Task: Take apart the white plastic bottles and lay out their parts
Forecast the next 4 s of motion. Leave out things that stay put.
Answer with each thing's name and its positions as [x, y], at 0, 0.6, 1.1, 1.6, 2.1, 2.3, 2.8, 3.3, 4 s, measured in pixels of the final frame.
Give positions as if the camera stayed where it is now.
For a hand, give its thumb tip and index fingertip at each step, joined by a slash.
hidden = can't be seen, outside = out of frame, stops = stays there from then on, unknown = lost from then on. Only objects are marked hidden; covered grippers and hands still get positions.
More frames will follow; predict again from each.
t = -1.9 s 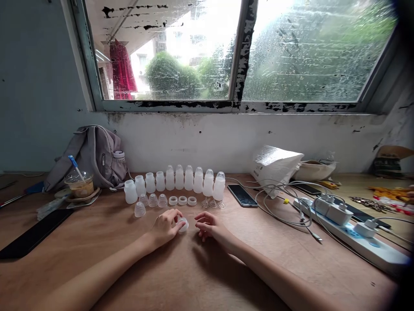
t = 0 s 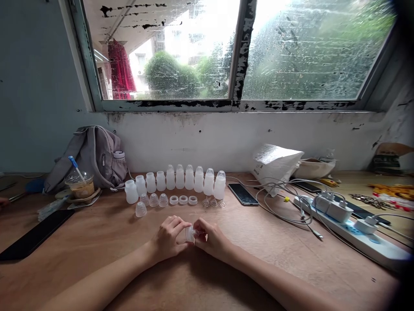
white plastic screw ring: [190, 234] [187, 233] [182, 229] [181, 225] [173, 212] [172, 211] [173, 210] stops
clear silicone nipple: [195, 234] [194, 234] [190, 230] [190, 228] [206, 212] [207, 211] stops
left hand: [191, 244]/[192, 227] [189, 242]/[191, 226] [185, 237]/[189, 221] [182, 232]/[187, 218] [174, 216]/[173, 206] [173, 215]/[172, 208] [172, 217]/[173, 219] [172, 216]/[174, 215] [172, 218]/[175, 216]
right hand: [198, 238]/[195, 234] [202, 238]/[193, 230] [197, 227]/[195, 226] [198, 227]/[195, 228] [207, 211]/[207, 212] [210, 209]/[210, 209] [209, 212]/[210, 210] [210, 210]/[210, 209] [212, 210]/[210, 208]

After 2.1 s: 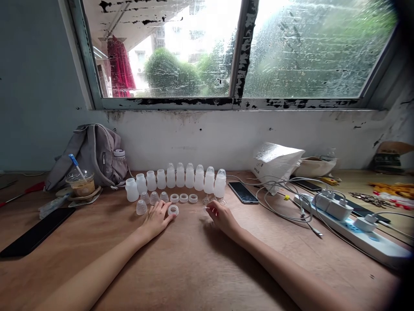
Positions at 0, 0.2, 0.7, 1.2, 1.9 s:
left hand: [174, 214]/[173, 204] [173, 213]/[172, 206] [173, 215]/[173, 216] [172, 214]/[175, 212] [173, 216]/[176, 214]

